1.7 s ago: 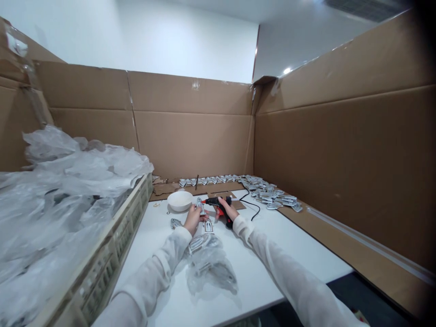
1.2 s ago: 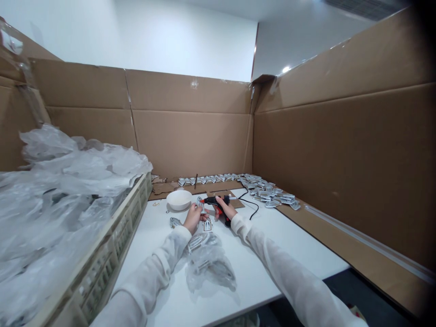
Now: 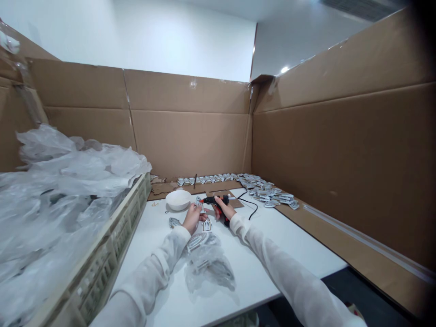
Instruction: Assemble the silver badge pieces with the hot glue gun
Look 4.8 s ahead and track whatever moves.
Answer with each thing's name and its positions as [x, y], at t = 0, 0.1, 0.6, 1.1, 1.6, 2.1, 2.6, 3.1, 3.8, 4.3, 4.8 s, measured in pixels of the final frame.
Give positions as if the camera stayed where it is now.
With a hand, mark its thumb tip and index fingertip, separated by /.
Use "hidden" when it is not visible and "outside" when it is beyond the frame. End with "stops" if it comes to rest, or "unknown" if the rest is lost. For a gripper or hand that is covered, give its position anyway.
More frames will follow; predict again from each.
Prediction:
black and orange hot glue gun: [217, 203] [217, 203] [225, 198] [221, 200] stops
silver arched badge: [199, 203] [199, 203] [201, 204] [203, 210] [203, 209] [204, 211] [204, 212] [205, 212] [205, 211] [204, 210] [204, 205]
right hand: [215, 196]/[217, 212] [216, 195]/[217, 211] [224, 191]/[219, 203] [221, 194]/[217, 205] [214, 198]/[215, 210] [213, 200]/[215, 211] [211, 200]/[215, 211] [211, 200]/[216, 211] [212, 200]/[216, 210] [216, 195]/[217, 208] [210, 210]/[214, 210]

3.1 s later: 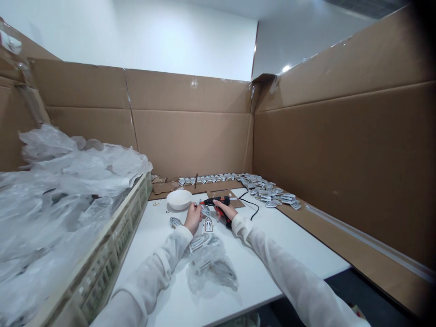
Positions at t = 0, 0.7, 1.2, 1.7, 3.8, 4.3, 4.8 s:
black and orange hot glue gun: [219, 203] [219, 203] [221, 201] [220, 202] [276, 191] [248, 196] [214, 201]
silver arched badge: [176, 222] [176, 222] [176, 222] [176, 222] [191, 217] [179, 188] [181, 193]
left hand: [203, 201]/[200, 205] [203, 204]/[200, 206] [203, 204]/[201, 205] [203, 206]/[201, 203] [189, 222]/[187, 218] [177, 194]/[177, 190] [183, 197]/[178, 202]
right hand: [213, 200]/[217, 211] [213, 199]/[217, 210] [217, 195]/[218, 207] [211, 209]/[215, 209] [269, 192]/[269, 192] unknown

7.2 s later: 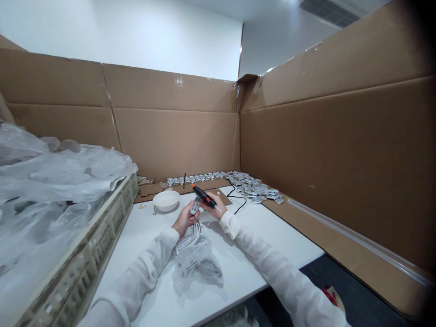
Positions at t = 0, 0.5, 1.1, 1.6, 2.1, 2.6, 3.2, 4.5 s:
silver arched badge: [195, 207] [196, 209] [190, 202] [188, 201] [189, 201] [189, 200] [188, 200] [190, 207]
left hand: [194, 201]/[198, 210] [194, 200]/[199, 210] [193, 200]/[194, 205] [192, 200]/[193, 204] [193, 200]/[193, 204] [193, 200]/[193, 204] [193, 200]/[193, 204] [190, 202]/[188, 202]
right hand: [199, 204]/[202, 201] [200, 204]/[203, 203] [200, 202]/[206, 206] [199, 203]/[203, 208] [199, 202]/[203, 206] [200, 201]/[203, 206] [200, 200]/[204, 206] [201, 199]/[205, 212]

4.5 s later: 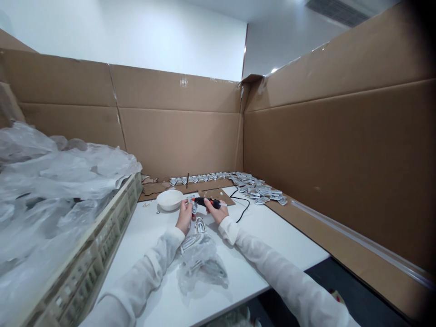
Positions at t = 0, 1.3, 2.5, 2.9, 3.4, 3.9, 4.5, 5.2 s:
left hand: [193, 201]/[191, 202] [194, 201]/[193, 201] [198, 203]/[195, 201] [201, 205]/[199, 201] [201, 208]/[199, 201] stops

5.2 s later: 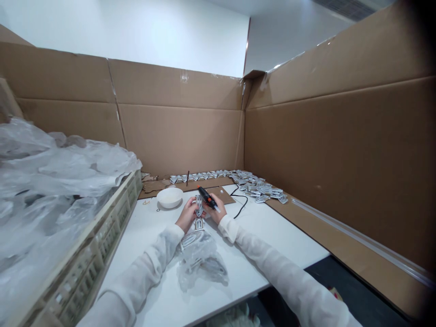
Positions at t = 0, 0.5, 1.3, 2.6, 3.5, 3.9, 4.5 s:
left hand: [201, 208]/[199, 200] [200, 207]/[199, 200] [200, 208]/[198, 201] [198, 208]/[199, 201] [199, 202]/[199, 199] stops

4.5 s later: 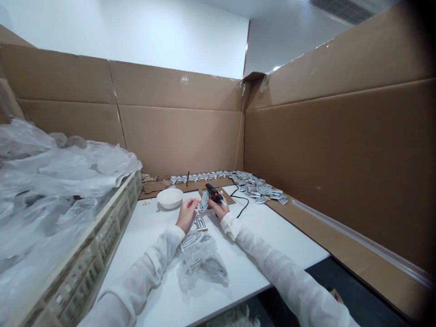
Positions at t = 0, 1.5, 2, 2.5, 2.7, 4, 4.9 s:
black and orange hot glue gun: [214, 194] hidden [274, 190] [222, 193] [208, 204] [216, 195] [214, 195]
silver arched badge: [200, 223] [200, 223] [200, 223] [200, 223] [200, 223] [210, 203] [212, 205]
left hand: [199, 200]/[200, 203] [202, 204]/[199, 207] [203, 203]/[199, 208] [200, 200]/[198, 205] [195, 193]/[193, 197] [178, 194]/[179, 196] [209, 202]/[207, 204]

